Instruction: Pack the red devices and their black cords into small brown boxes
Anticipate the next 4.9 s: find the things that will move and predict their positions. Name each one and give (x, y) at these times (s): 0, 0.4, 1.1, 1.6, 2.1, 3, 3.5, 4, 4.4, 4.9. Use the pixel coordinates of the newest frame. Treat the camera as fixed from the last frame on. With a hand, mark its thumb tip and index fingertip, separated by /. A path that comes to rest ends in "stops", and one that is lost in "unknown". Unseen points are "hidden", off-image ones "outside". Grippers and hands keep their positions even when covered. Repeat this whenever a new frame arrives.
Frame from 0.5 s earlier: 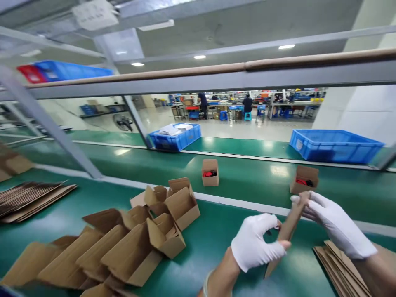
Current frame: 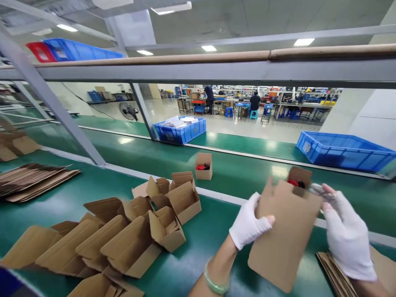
small brown cardboard box: (285, 233) (282, 234) (294, 261) (300, 272) (296, 272) (264, 229) (269, 232) stops
red device with black cord: outside outside outside outside outside outside outside (345, 184) (389, 219) (378, 267)
left hand: (277, 220)/(270, 200) (281, 220)/(273, 204) (290, 245)/(277, 221) (303, 263)/(298, 245) (299, 254)/(293, 234) (247, 201)/(240, 199) unknown

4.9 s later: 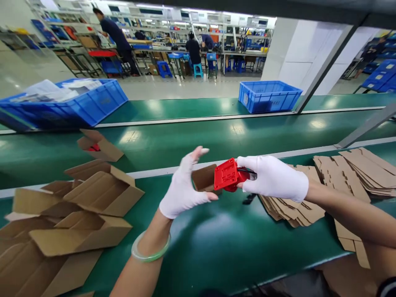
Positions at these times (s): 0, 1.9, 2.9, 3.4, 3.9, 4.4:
red device with black cord: (229, 176) (184, 181) (199, 187) stops
right hand: (238, 183)/(238, 175) (191, 204)/(194, 184) (240, 210)/(239, 211) (203, 213)/(194, 207) (212, 204)/(208, 198) (212, 184)/(214, 188)

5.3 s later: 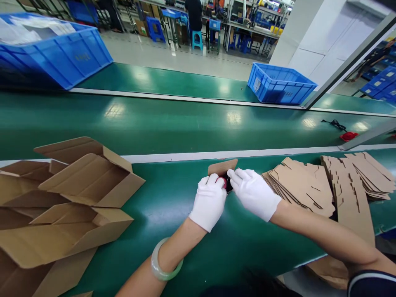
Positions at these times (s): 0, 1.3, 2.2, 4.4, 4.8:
small brown cardboard box: (222, 174) (212, 125) (199, 141) stops
stack of flat box blanks: (300, 188) (300, 188) (308, 196) (279, 238) (242, 205)
left hand: (224, 192)/(223, 195) (206, 129)/(205, 130) (239, 170)/(236, 163) unknown
right hand: (237, 188)/(233, 181) (302, 167)/(300, 166) (297, 161)/(304, 160) (265, 268)/(273, 210) (253, 217)/(256, 202)

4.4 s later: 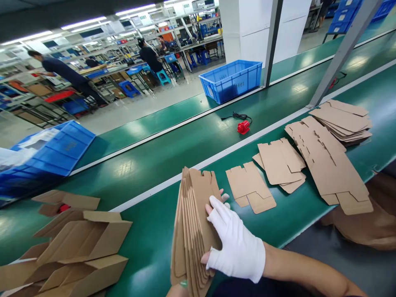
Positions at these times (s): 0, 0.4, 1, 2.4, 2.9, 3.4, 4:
stack of flat box blanks: (195, 231) (201, 209) (203, 202) stops
spread stack of flat box blanks: (328, 163) (328, 163) (328, 163) (317, 144) (317, 140) (307, 136) (317, 137)
small brown cardboard box: (250, 187) (250, 187) (245, 185) (244, 201) stops
right hand: (198, 261)/(206, 206) (212, 216)/(214, 201) (256, 209)/(256, 190) (318, 175)/(325, 156) (349, 164)/(348, 150) (311, 151)/(309, 142) (232, 185)/(234, 168)

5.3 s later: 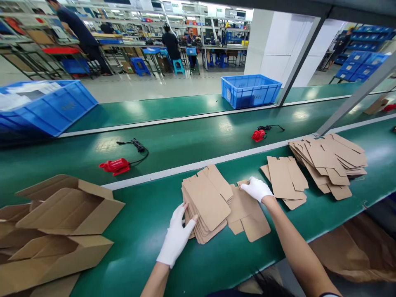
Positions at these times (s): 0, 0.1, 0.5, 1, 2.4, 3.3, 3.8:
stack of flat box blanks: (207, 202) (206, 202) (204, 203) (258, 177) stops
small brown cardboard box: (247, 211) (246, 213) (246, 218) (234, 178) (183, 210) (185, 214) (185, 176)
left hand: (194, 214)/(187, 203) (196, 213)/(188, 203) (196, 211)/(186, 200) (251, 217)/(240, 185) (176, 196)/(174, 174) (178, 214)/(175, 202) (168, 166)/(179, 170)
right hand: (242, 185)/(249, 185) (243, 186)/(249, 187) (251, 192)/(252, 178) (234, 193)/(226, 182) (175, 187)/(175, 184) (182, 201)/(180, 197) (184, 191)/(175, 190)

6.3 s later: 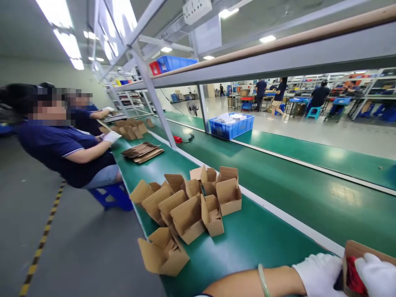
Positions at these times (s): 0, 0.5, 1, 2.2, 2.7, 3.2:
small brown cardboard box: (368, 264) (373, 273) (379, 284) (327, 253) (322, 248) (300, 220)
red device with black cord: hidden hidden (364, 266) (323, 261) (321, 257) (298, 223)

